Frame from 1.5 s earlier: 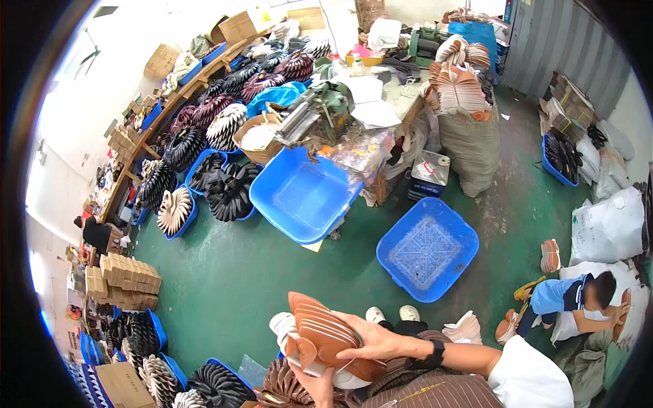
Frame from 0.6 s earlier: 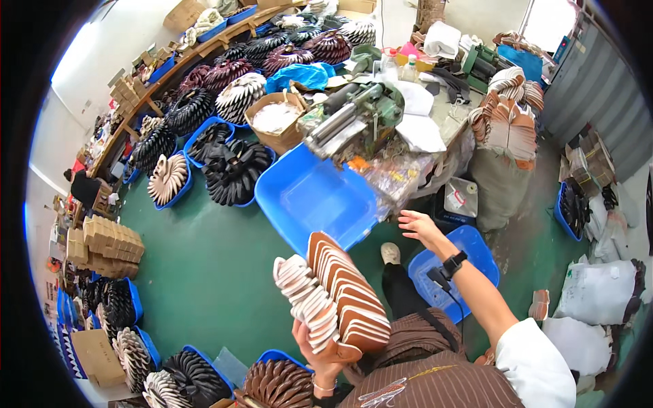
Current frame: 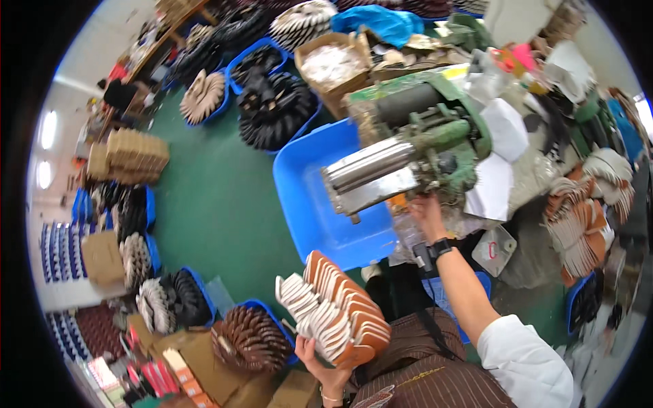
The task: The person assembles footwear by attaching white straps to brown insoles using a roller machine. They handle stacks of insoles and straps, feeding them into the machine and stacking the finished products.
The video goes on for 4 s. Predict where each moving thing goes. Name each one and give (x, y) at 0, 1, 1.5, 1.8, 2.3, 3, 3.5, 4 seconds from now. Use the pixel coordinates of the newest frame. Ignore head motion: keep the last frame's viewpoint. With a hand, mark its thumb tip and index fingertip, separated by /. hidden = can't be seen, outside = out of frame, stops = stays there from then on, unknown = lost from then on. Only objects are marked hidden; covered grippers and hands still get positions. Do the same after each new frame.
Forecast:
tied bundle of brown and white insoles: (333, 311) (368, 291) (497, 236) (494, 196) (498, 195) (503, 194) (502, 192) (499, 188)
left hand: (352, 349)/(311, 339) (362, 346)/(327, 315) (458, 254)/(454, 231) (464, 220)/(462, 212) (493, 192)/(488, 165) (489, 190)/(482, 169) (491, 185)/(477, 167) (473, 186)/(472, 175)
right hand: (425, 194)/(420, 190) (412, 313)/(404, 251) (512, 271)/(553, 213) (504, 206)/(525, 171) (497, 209)/(516, 172) (494, 197)/(518, 167) (489, 200)/(513, 165) (490, 183)/(516, 155)

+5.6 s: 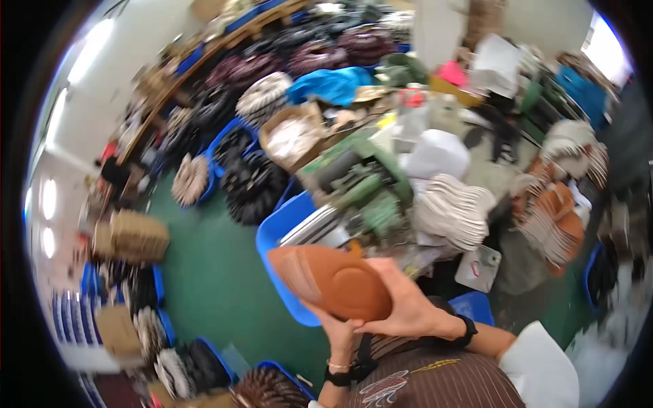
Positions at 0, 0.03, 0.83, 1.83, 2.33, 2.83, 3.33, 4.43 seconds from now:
stack of brown insoles: (332, 282) (325, 289) (283, 319) (293, 308) (286, 303) (285, 316) (290, 319) (296, 307)
few brown insoles: hidden hidden hidden hidden (306, 289) (338, 263) (329, 264) hidden
left hand: (361, 317)/(296, 295) (358, 321)/(292, 299) (285, 326)/(265, 321) (304, 318)/(279, 310) (309, 311)/(277, 309) (282, 322)/(274, 310) (271, 329)/(294, 310) (306, 317)/(306, 298)
right hand: (358, 328)/(360, 260) (352, 332)/(354, 267) (355, 293)/(353, 273) (308, 318)/(314, 298) (316, 314)/(321, 285) (349, 279)/(350, 264) (336, 279)/(335, 265) (322, 303)/(327, 284)

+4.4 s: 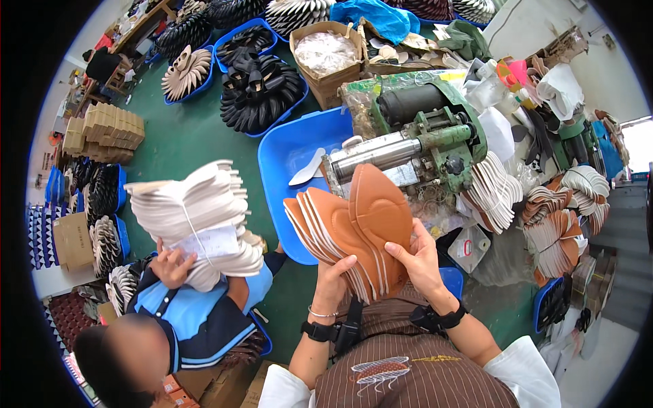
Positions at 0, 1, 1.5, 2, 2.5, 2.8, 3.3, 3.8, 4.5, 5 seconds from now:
stack of brown insoles: (335, 240) (340, 246) (332, 241) (318, 243) (331, 242) (328, 245) (332, 247) (338, 243) (343, 242) (334, 245)
left hand: (352, 257)/(346, 231) (349, 266)/(346, 241) (366, 250)/(347, 234) (334, 261)/(327, 238) (356, 259)/(345, 240) (357, 257)/(343, 235) (364, 256)/(352, 239) (358, 250)/(355, 236) (361, 247)/(347, 235) (349, 244)/(350, 238)
right hand: (386, 245)/(393, 221) (394, 211)/(389, 203) (372, 252)/(375, 228) (388, 211)/(390, 196) (366, 236)/(363, 227) (395, 229)/(397, 219) (395, 222)/(396, 215) (399, 214)/(398, 210) (371, 233)/(367, 228) (405, 228)/(406, 223)

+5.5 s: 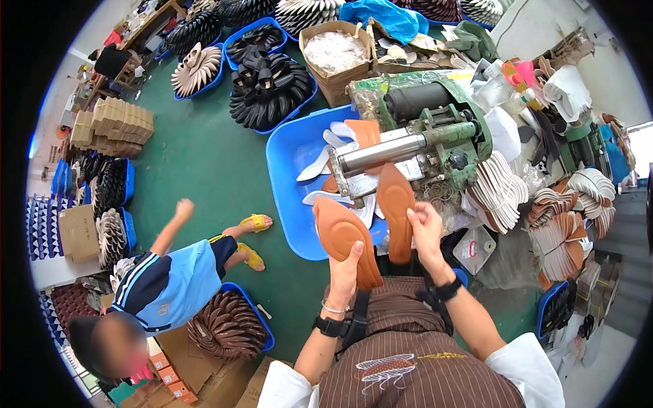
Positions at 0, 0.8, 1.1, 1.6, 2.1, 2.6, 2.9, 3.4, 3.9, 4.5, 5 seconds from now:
tied bundle of brown and white insoles: (498, 192) (498, 192) (498, 192) (498, 192) (498, 192) (506, 188) (519, 173) (486, 185) (494, 184) stops
single brown insole: hidden (358, 250) (359, 255) (418, 263) (513, 149) (517, 160) stops
stack of brown insoles: hidden hidden hidden hidden hidden hidden hidden (573, 154) (508, 185) (371, 224) (351, 229)
left hand: (358, 243)/(350, 230) (339, 233)/(348, 222) (338, 231)/(337, 232) (390, 231)/(390, 234) (450, 223)/(448, 222) (500, 209)/(483, 197) (519, 198)/(504, 179) (486, 201)/(480, 193) (495, 200)/(482, 182) (397, 249)/(370, 221) (337, 250)/(328, 225)
right hand: (407, 209)/(408, 205) (369, 256)/(367, 253) (381, 263)/(385, 259) (454, 266)/(453, 262) (508, 181)/(524, 162) (519, 207)/(522, 178) (528, 194)/(538, 167) (587, 155)/(576, 148) (538, 185)/(508, 170) (406, 254)/(417, 209) (409, 237)/(407, 214)

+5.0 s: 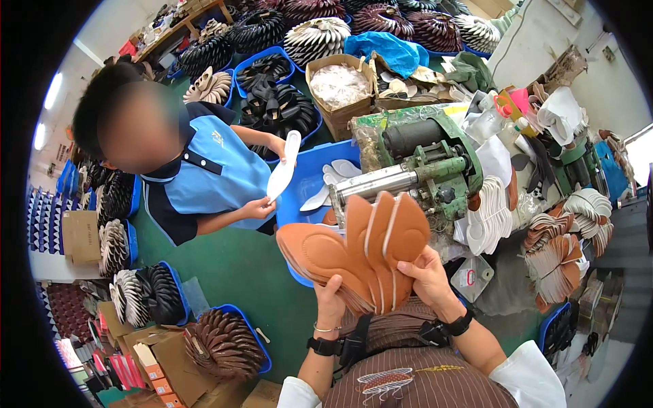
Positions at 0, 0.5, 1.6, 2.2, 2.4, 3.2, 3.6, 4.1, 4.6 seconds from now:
stack of brown insoles: (347, 257) (308, 274) (330, 262) (338, 264) (341, 263) (343, 261) (339, 266) (340, 261) (340, 268)
few brown insoles: (393, 240) (397, 227) hidden hidden hidden hidden hidden hidden hidden
left hand: (334, 276)/(327, 253) (296, 284)/(314, 251) (361, 270)/(347, 251) (350, 279)/(347, 257) (357, 278)/(349, 255) (357, 268)/(351, 253) (344, 266)/(348, 254) (343, 263)/(348, 250) (351, 258)/(348, 256)
right hand: (400, 265)/(398, 244) (399, 242)/(401, 224) (375, 263)/(378, 244) (388, 253)/(386, 235) (386, 237)/(381, 233) (385, 232)/(383, 229) (388, 235)/(388, 229) (387, 235)/(387, 231) (364, 253)/(362, 247)

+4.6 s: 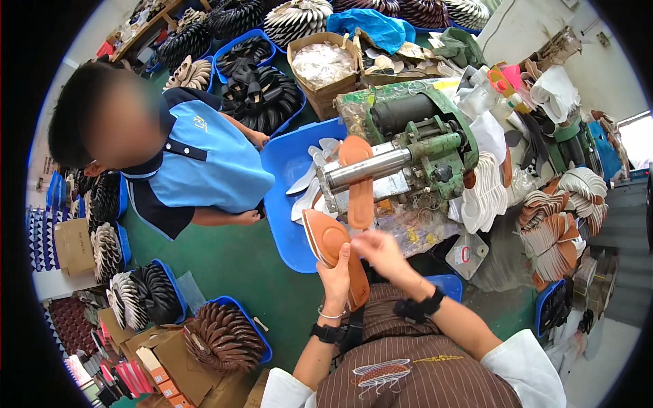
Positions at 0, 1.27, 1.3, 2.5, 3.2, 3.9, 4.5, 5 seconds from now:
tied bundle of brown and white insoles: (484, 192) (484, 192) (484, 192) (512, 203) (492, 182) (508, 191) (521, 201) (491, 224)
stack of brown insoles: (335, 253) (354, 246) (357, 240) hidden hidden hidden hidden hidden
white paper notepad: (489, 136) (489, 136) (489, 136) (489, 136) (489, 136) (489, 136) (489, 136) (482, 161)
left hand: (346, 242)/(342, 240) (340, 245)/(342, 233) (339, 244)/(339, 233) (496, 189)/(498, 172) (454, 196)/(435, 189) (497, 217)/(480, 197) (506, 234)/(496, 207) (469, 265)/(455, 237)
right hand: (359, 237)/(357, 230) (358, 246)/(355, 245) (359, 239)/(357, 238) (464, 216)/(456, 222) (488, 199)/(489, 189) (500, 190)/(497, 190) (510, 202)/(506, 196) (490, 162)/(496, 160)

